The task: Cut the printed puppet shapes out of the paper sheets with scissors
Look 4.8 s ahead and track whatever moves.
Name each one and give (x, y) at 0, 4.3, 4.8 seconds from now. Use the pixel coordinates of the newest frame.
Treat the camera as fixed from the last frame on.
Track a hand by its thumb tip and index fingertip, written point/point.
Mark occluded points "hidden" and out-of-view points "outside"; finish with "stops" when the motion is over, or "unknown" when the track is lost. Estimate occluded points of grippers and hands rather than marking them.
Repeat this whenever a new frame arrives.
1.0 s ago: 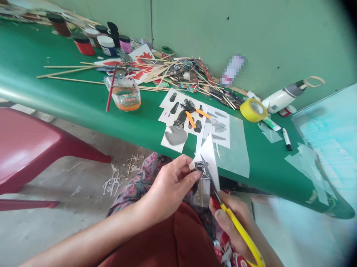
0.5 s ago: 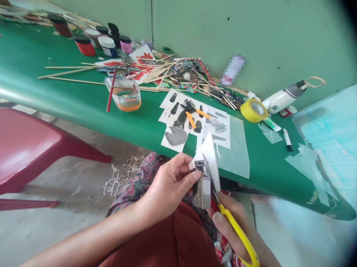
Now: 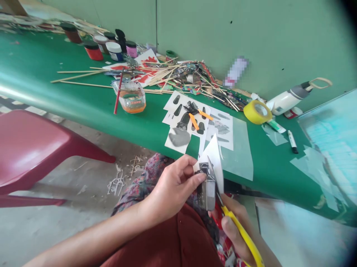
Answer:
left hand: (207, 174)/(200, 175) (202, 166)/(198, 173) (202, 167)/(196, 175)

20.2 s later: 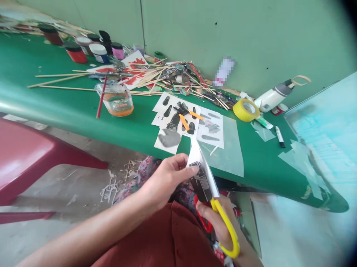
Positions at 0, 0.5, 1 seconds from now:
scissors with yellow and red handles: (213, 202) (206, 202) (222, 209)
left hand: (200, 165)/(197, 168) (200, 163)/(193, 168) (209, 171)/(202, 174)
right hand: (199, 204)/(205, 214) (196, 211)/(200, 220) (234, 199)/(226, 241)

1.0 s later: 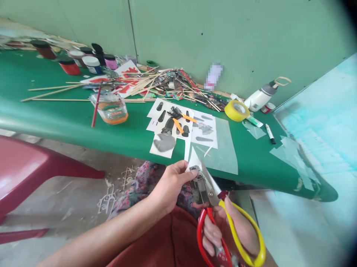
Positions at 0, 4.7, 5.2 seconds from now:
white paper piece with dark printed puppet shape: (197, 177) (185, 173) (184, 172)
left hand: (202, 171)/(196, 175) (189, 170)/(188, 175) (188, 169)/(189, 176)

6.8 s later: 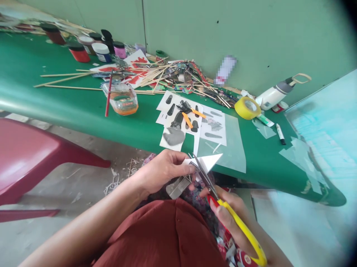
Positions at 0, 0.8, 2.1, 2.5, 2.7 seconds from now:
scissors with yellow and red handles: (219, 202) (217, 203) (209, 192) stops
left hand: (200, 169)/(196, 176) (198, 170)/(193, 176) (196, 161)/(192, 170) stops
right hand: (216, 205)/(203, 204) (214, 203)/(201, 204) (210, 192)/(195, 195) (207, 193)/(193, 197) (208, 196)/(196, 188)

